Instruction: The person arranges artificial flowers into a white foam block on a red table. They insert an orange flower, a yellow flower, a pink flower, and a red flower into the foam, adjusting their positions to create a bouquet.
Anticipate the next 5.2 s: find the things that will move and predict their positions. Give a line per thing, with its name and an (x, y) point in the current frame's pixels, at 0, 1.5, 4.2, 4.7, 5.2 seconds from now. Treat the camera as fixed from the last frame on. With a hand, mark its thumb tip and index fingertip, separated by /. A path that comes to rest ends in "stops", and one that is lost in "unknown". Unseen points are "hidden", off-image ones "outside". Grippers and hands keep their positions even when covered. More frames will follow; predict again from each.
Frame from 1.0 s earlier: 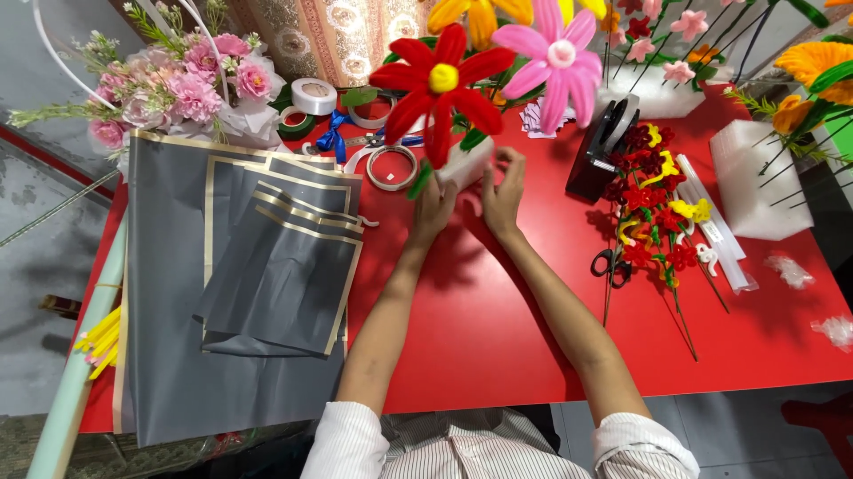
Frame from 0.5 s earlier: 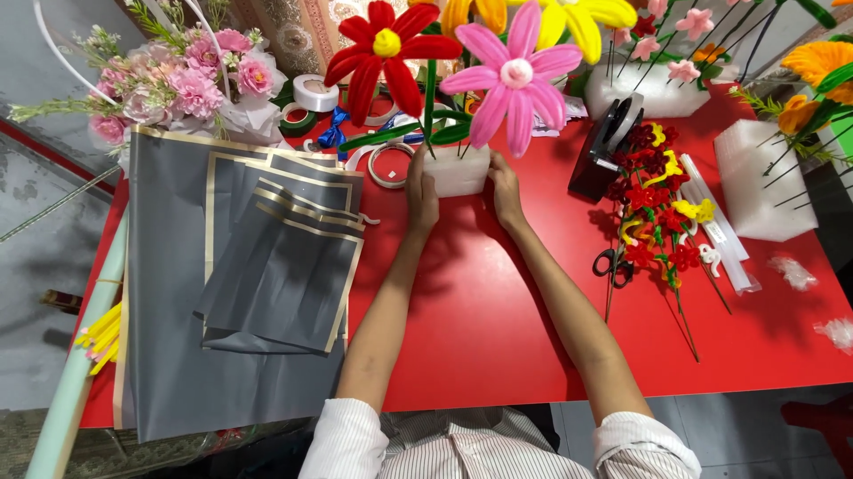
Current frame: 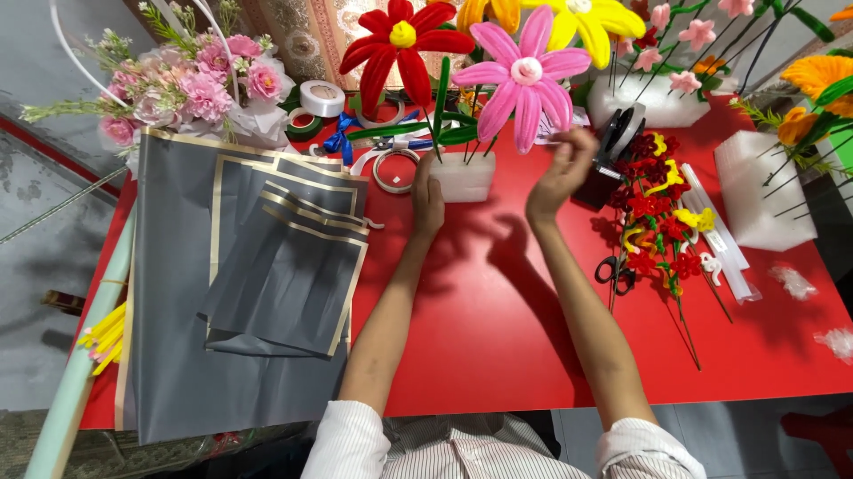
right hand: (567, 144)/(558, 135) (618, 100)/(617, 30) outside/(540, 8) (586, 15)/(555, 12) unknown

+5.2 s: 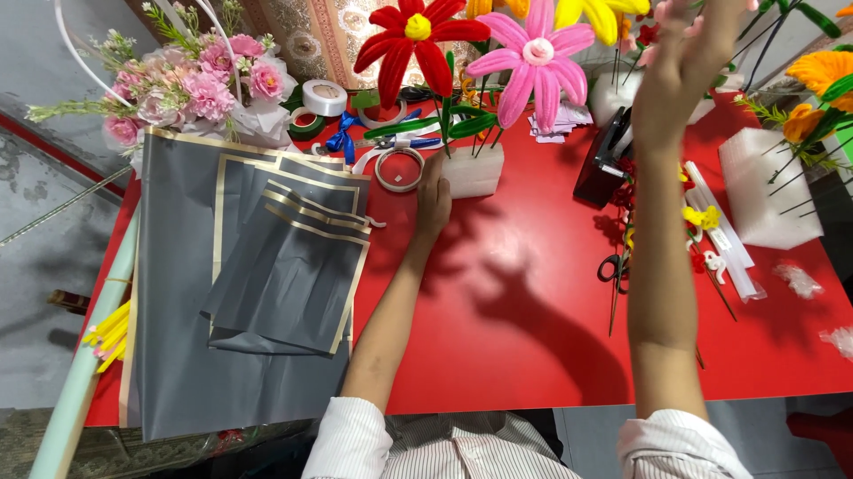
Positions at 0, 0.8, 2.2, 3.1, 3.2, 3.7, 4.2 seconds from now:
left hand: (441, 178)/(452, 149) (436, 176)/(440, 140) (439, 174)/(439, 148) (439, 184)/(438, 149) (442, 185)/(439, 149) (453, 183)/(442, 140) (461, 172)/(439, 139)

